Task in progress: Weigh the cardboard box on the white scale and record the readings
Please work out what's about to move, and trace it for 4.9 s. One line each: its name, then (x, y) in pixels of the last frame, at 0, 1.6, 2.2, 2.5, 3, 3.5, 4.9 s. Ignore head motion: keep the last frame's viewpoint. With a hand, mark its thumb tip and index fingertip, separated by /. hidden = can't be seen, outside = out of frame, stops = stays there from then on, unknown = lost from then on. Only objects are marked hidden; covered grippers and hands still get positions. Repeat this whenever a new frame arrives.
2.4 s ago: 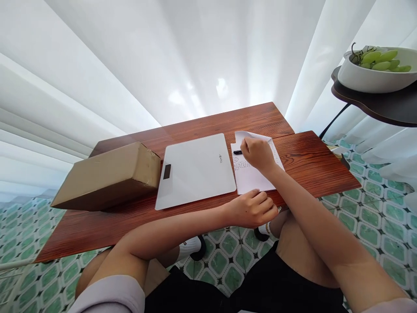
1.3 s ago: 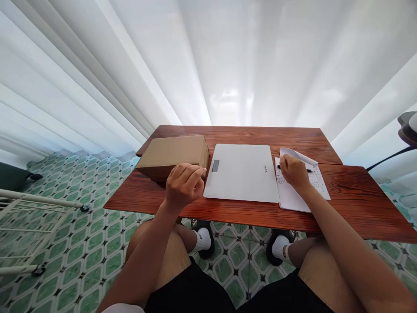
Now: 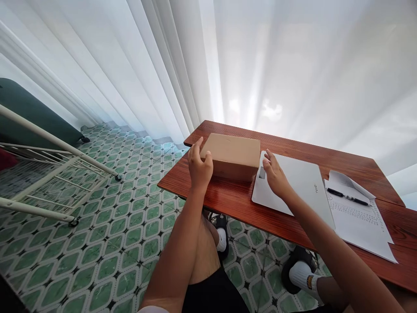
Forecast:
cardboard box: (232, 156) (230, 155) (230, 152) (231, 151) (242, 148) (268, 151) (316, 164)
left hand: (207, 153)/(204, 138) (210, 155)/(203, 146) (209, 155)/(201, 144) (209, 155)/(201, 144) (214, 153)/(211, 141) (236, 157)/(237, 142) (270, 174)/(277, 158)
right hand: (264, 158)/(265, 149) (254, 163)/(255, 150) (255, 163)/(256, 151) (257, 163)/(258, 149) (273, 163)/(272, 147) (304, 169)/(301, 152) (358, 193)/(350, 171)

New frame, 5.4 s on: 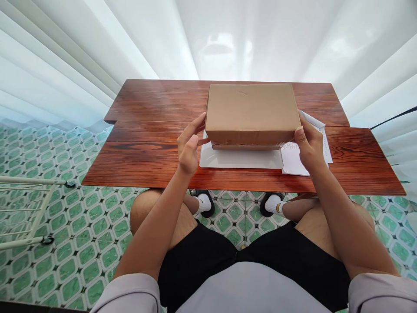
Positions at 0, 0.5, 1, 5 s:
cardboard box: (252, 115) (254, 119) (256, 120) (264, 123)
left hand: (196, 136)/(206, 114) (197, 136)/(207, 116) (198, 137)/(209, 120) (261, 208)/(264, 191)

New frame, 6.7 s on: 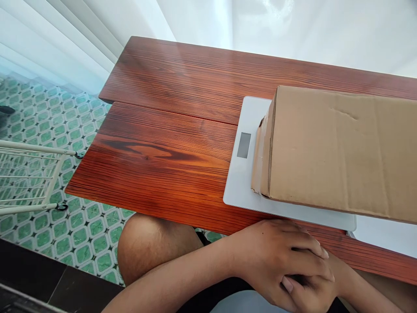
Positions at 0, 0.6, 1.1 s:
left hand: (320, 307)/(329, 280) (321, 305)/(331, 282) (318, 297)/(330, 282)

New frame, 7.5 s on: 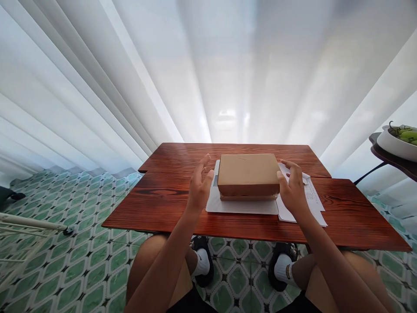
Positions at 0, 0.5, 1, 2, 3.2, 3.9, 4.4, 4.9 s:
cardboard box: (249, 175) (249, 174) (250, 175) (245, 171) (183, 169) (178, 174) (181, 175) (182, 176)
left hand: (213, 170)/(210, 155) (225, 176)/(218, 166) (226, 176)/(219, 165) (221, 173)/(214, 160) (150, 167)/(150, 159) (150, 170)/(145, 163) (154, 175)/(146, 168) (151, 179)/(144, 167)
right hand: (280, 172)/(281, 161) (277, 173)/(280, 164) (276, 175)/(279, 165) (272, 174)/(275, 161) (204, 169)/(207, 157) (194, 175)/(196, 166) (196, 178)/(200, 165) (195, 179)/(201, 164)

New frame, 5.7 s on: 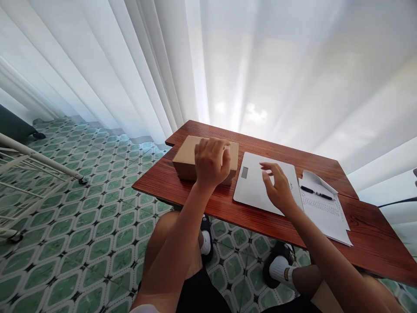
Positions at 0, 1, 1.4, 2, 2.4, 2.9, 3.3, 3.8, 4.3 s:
black pen: (317, 193) (317, 193) (317, 193) (316, 192) (332, 185) (343, 209) (339, 209) stops
left hand: (226, 149)/(229, 147) (290, 212)/(281, 217) (301, 229)/(291, 233) (334, 258)/(323, 253) (333, 258)/(323, 253) (337, 254)/(329, 252) (334, 250)/(325, 246) stops
right hand: (265, 172)/(259, 166) (326, 191)/(321, 194) (325, 197)/(321, 191) (318, 194)/(319, 195) (324, 190)/(324, 190) (319, 198)/(317, 201) (313, 197)/(318, 206) stops

